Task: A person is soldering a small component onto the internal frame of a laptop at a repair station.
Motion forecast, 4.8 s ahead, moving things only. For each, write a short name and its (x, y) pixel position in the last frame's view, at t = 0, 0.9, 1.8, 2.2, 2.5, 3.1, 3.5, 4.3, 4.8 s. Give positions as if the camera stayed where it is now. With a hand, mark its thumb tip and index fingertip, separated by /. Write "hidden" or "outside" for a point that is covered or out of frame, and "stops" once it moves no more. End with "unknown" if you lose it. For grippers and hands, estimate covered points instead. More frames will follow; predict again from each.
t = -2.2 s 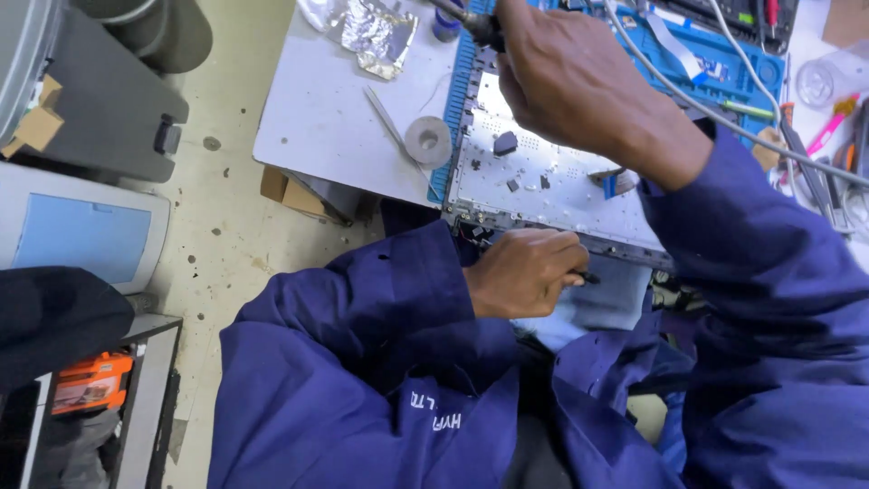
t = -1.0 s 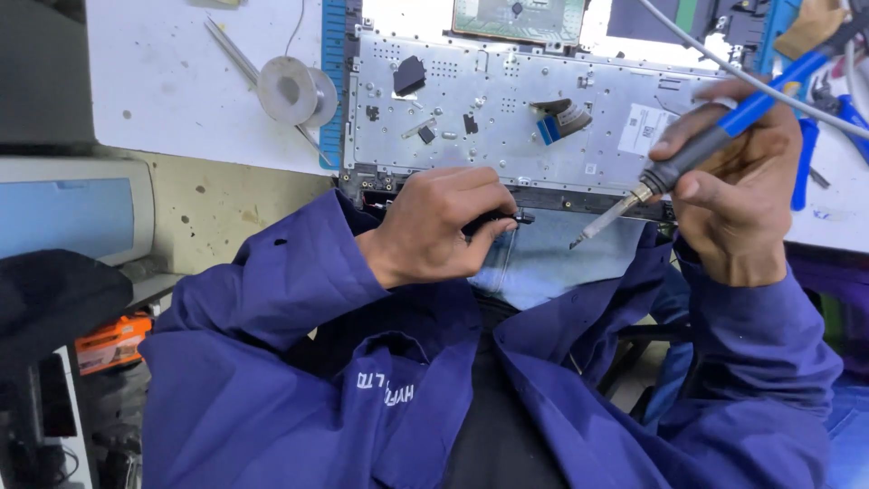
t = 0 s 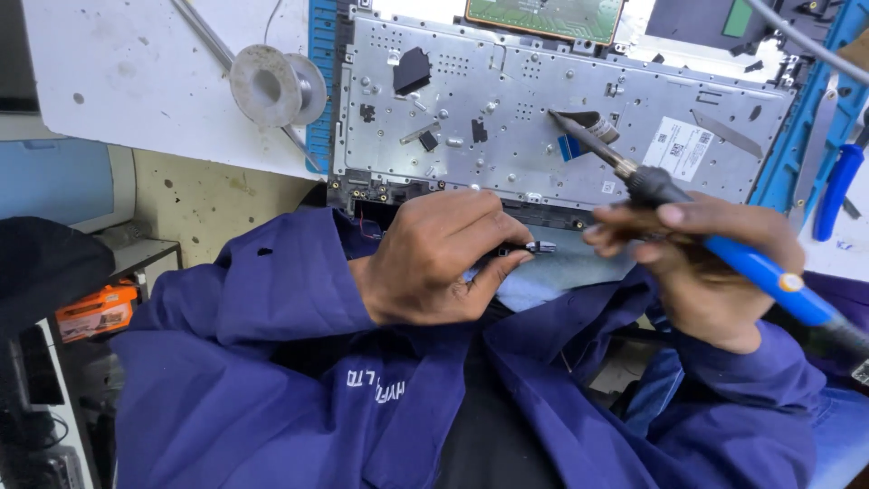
blue and black soldering iron: (713, 242) (613, 291) (782, 144) (785, 159) (764, 174) (861, 266) (779, 234) outside outside
black plastic laptop speaker assembly with wires: (519, 247) (531, 245) (522, 228) (519, 246) (509, 268) (470, 310) (505, 266) (523, 306) (507, 323)
left hand: (534, 249)/(522, 243) (525, 250)/(527, 239) (521, 228)/(519, 224) (522, 232)/(518, 228) (510, 251)/(512, 246) (501, 314)/(492, 301) (517, 271)/(507, 260) (515, 313)/(519, 300) (502, 321)/(502, 311)
right hand: (642, 253)/(665, 212) (547, 259)/(586, 237) (709, 186)/(682, 173) (703, 181)/(669, 179) (716, 163)/(692, 158) (832, 228)/(814, 190) (721, 232)/(728, 196) outside (377, 46)/(399, 90)

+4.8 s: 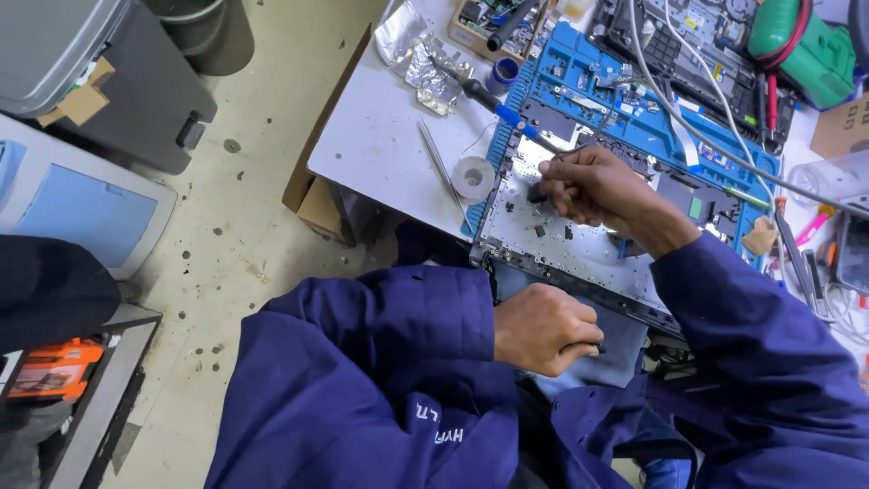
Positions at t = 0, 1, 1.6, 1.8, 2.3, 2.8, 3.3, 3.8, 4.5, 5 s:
black plastic laptop speaker assembly with wires: (597, 350) outside outside outside outside outside outside outside outside outside
left hand: (597, 345)/(589, 345) (866, 477)/outside outside outside outside outside outside outside outside outside
right hand: (543, 167)/(544, 192) (821, 442)/outside outside outside outside outside outside outside outside outside

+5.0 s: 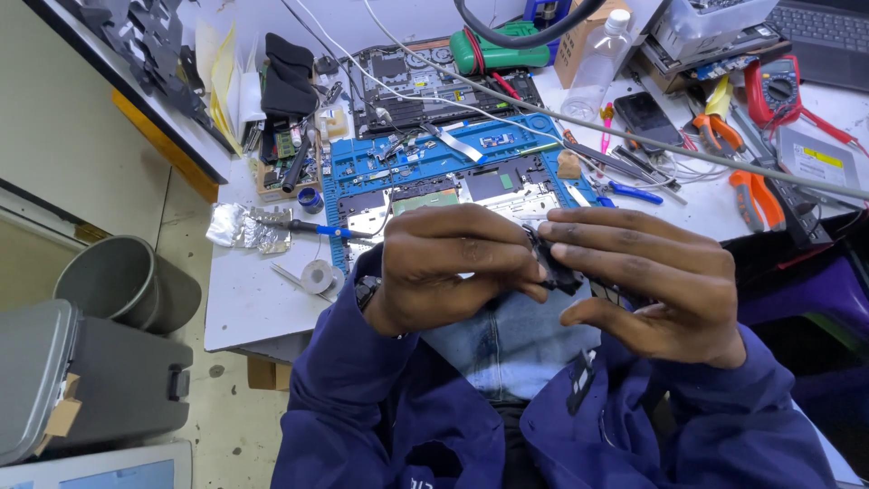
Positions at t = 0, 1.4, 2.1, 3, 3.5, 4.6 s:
black plastic laptop speaker assembly with wires: (554, 264) (566, 240) (562, 243) (582, 245) (585, 264) (541, 232)
left hand: (534, 262)/(538, 270) (561, 283)/(537, 273) (541, 250)/(530, 265) (563, 273)/(574, 258) (575, 276)/(562, 263) (539, 236)/(540, 187)
right hand: (556, 321)/(556, 249) (600, 249)/(577, 234) (590, 245)/(564, 235) (617, 239)/(595, 235) (585, 254)/(583, 239) (531, 266)/(564, 205)

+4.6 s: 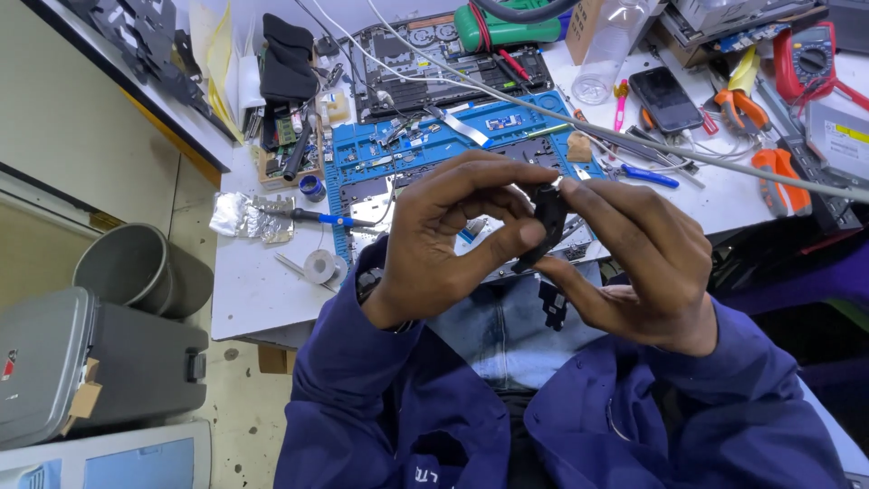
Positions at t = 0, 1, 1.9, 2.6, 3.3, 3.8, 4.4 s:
black plastic laptop speaker assembly with wires: (546, 221) (548, 220) (581, 257) (564, 260) (577, 260) (579, 273) (589, 274)
left hand: (543, 226)/(545, 173) (551, 243)/(539, 184) (580, 260)/(580, 244) (597, 293)/(585, 241) (606, 299)/(603, 208) (584, 277)/(591, 244) (580, 295)/(580, 261)
right hand: (535, 257)/(571, 191) (546, 243)/(573, 204) (587, 262)/(592, 243) (607, 260)/(620, 247) (647, 253)/(643, 232) (621, 263)/(617, 235) (604, 275)/(604, 249)

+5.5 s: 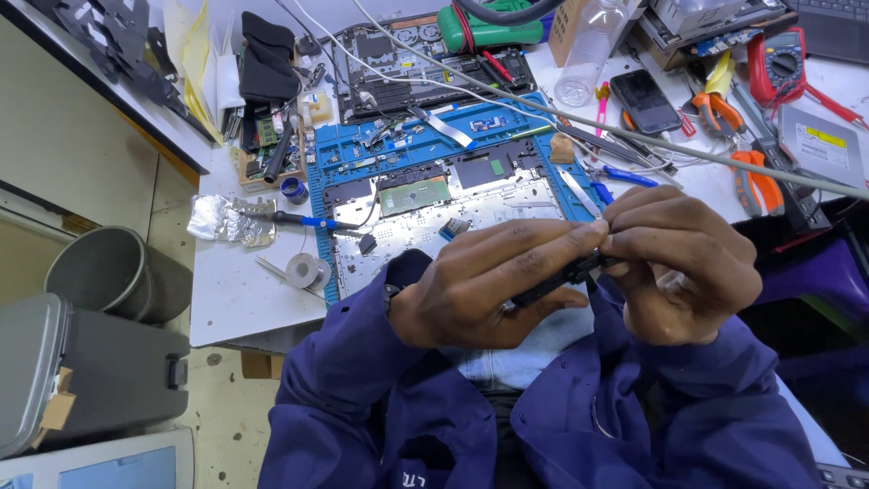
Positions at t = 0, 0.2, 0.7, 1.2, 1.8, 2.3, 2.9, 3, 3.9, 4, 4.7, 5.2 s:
black plastic laptop speaker assembly with wires: (557, 280) (560, 274) (552, 277) (538, 295) (477, 366) (468, 344) (469, 341) (468, 342) (466, 344) (465, 342) (470, 341) (468, 329)
left hand: (584, 308)/(591, 237) (576, 281)/(584, 234) (572, 278)/(574, 242) (538, 311)/(539, 275) (478, 372)/(484, 352) (472, 346)/(474, 340) (471, 350)/(475, 329) (468, 349)/(469, 332) (458, 352)/(472, 340) (465, 352)/(470, 335) (467, 346)/(472, 340) (448, 325)/(466, 323)
right hand: (610, 258)/(614, 245) (609, 255)/(609, 239) (597, 258)/(597, 245) (560, 297)/(553, 280) (489, 355)/(497, 353) (479, 334)/(473, 333) (485, 334)/(483, 331) (482, 335)/(481, 332) (474, 333)/(477, 330) (474, 331)/(473, 327) (470, 343)/(472, 336) (476, 337)/(477, 331)

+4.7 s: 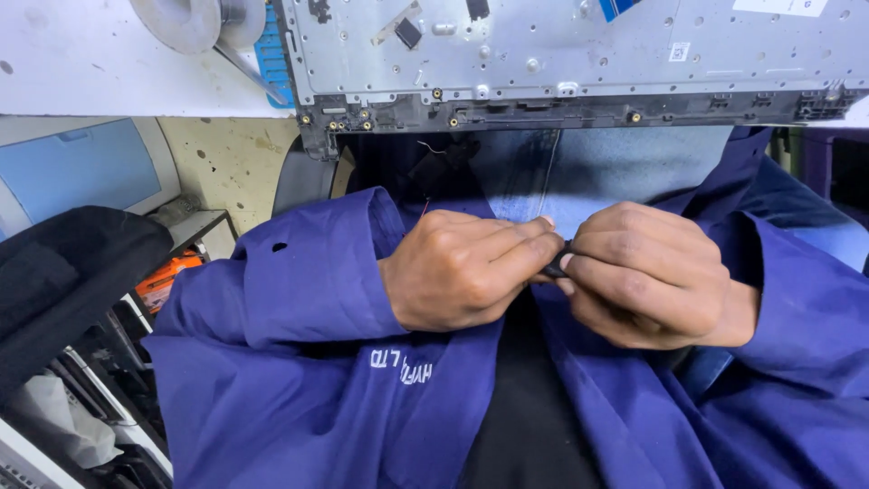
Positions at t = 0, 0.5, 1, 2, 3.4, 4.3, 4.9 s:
black plastic laptop speaker assembly with wires: (557, 264) (566, 259) (544, 245) (525, 268) (476, 256) (473, 250) (461, 260)
left hand: (547, 267)/(555, 245) (536, 260)/(569, 247) (512, 265)/(543, 260) (523, 322)/(531, 231) (515, 288)/(520, 274) (527, 299)/(530, 274) (525, 295)/(520, 284)
right hand: (559, 281)/(567, 268) (573, 267)/(580, 258) (554, 264)/(565, 258) (618, 300)/(613, 281) (536, 324)/(550, 296) (549, 309)/(568, 306) (538, 313)/(555, 305)

